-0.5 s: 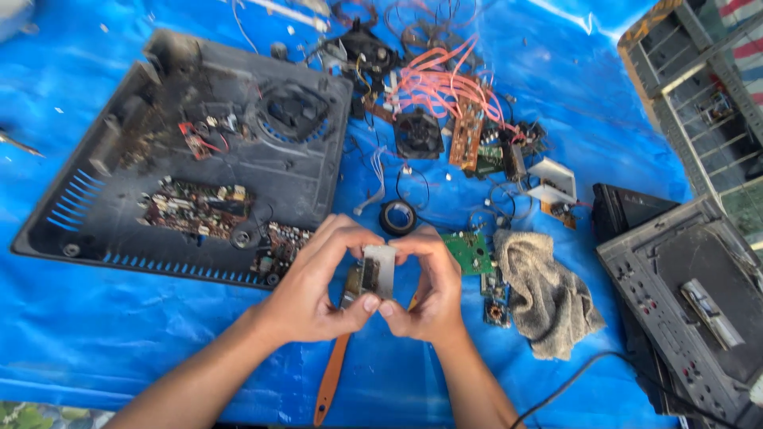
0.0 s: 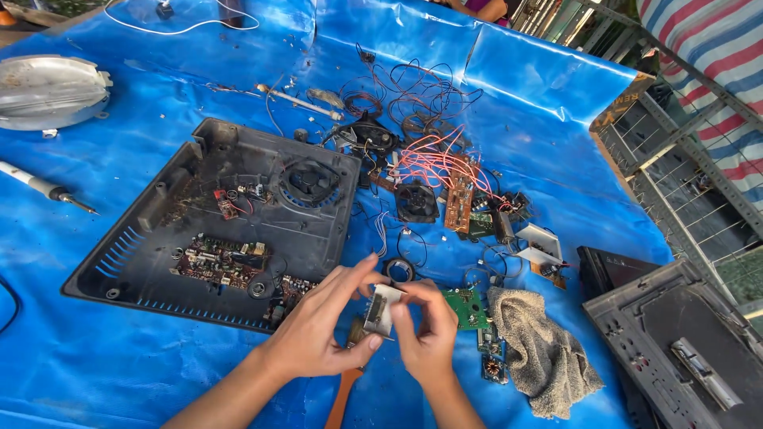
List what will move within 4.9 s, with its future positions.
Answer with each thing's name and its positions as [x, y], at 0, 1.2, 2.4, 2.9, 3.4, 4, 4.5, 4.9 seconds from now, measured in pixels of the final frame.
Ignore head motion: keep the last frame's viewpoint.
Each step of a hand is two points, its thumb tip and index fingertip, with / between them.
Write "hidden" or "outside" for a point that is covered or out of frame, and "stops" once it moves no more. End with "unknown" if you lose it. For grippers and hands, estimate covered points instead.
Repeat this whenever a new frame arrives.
small U-shaped metal heat sink: [381, 310] [385, 284] [388, 299] [387, 298] [384, 300] [381, 294] [385, 302] [380, 299]
left hand: [379, 337]/[372, 258] [374, 292]/[365, 285] [379, 302]/[358, 273] [377, 305]/[356, 275] [373, 294]/[368, 295] [372, 295]/[363, 269] [376, 306]/[362, 263] [372, 303]/[363, 261]
right hand: [398, 302]/[400, 290] [400, 285]/[405, 280] [402, 304]/[462, 299] [399, 309]/[460, 302] [385, 312]/[399, 296] [387, 300]/[405, 281] [396, 311]/[474, 268] [392, 303]/[448, 266]

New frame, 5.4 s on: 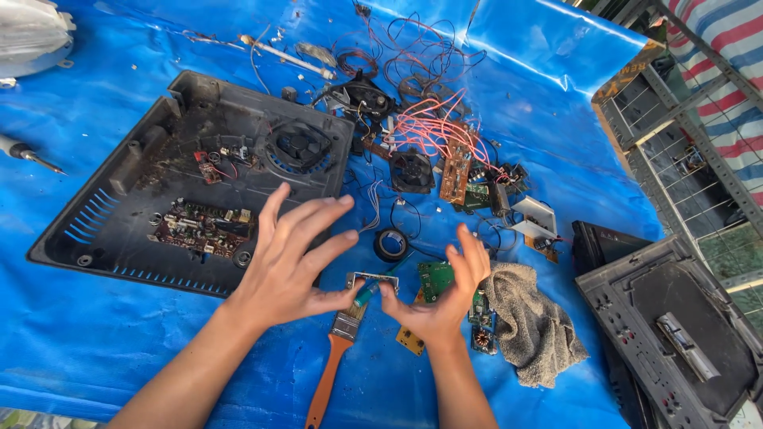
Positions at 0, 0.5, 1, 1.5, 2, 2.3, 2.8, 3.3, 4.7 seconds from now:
left hand: [366, 282]/[355, 236] [368, 279]/[352, 222] [370, 271]/[354, 215] [371, 283]/[356, 232] [374, 281]/[362, 235] [368, 269]/[348, 209] [368, 266]/[351, 213] [370, 275]/[356, 247] [379, 376]/[356, 374]
right hand: [384, 283]/[450, 248] [384, 280]/[450, 251] [384, 276]/[454, 244] [384, 285]/[447, 257] [394, 277]/[451, 256] [382, 276]/[450, 254] [383, 273]/[444, 244] [391, 281]/[441, 262] [499, 239]/[500, 216]

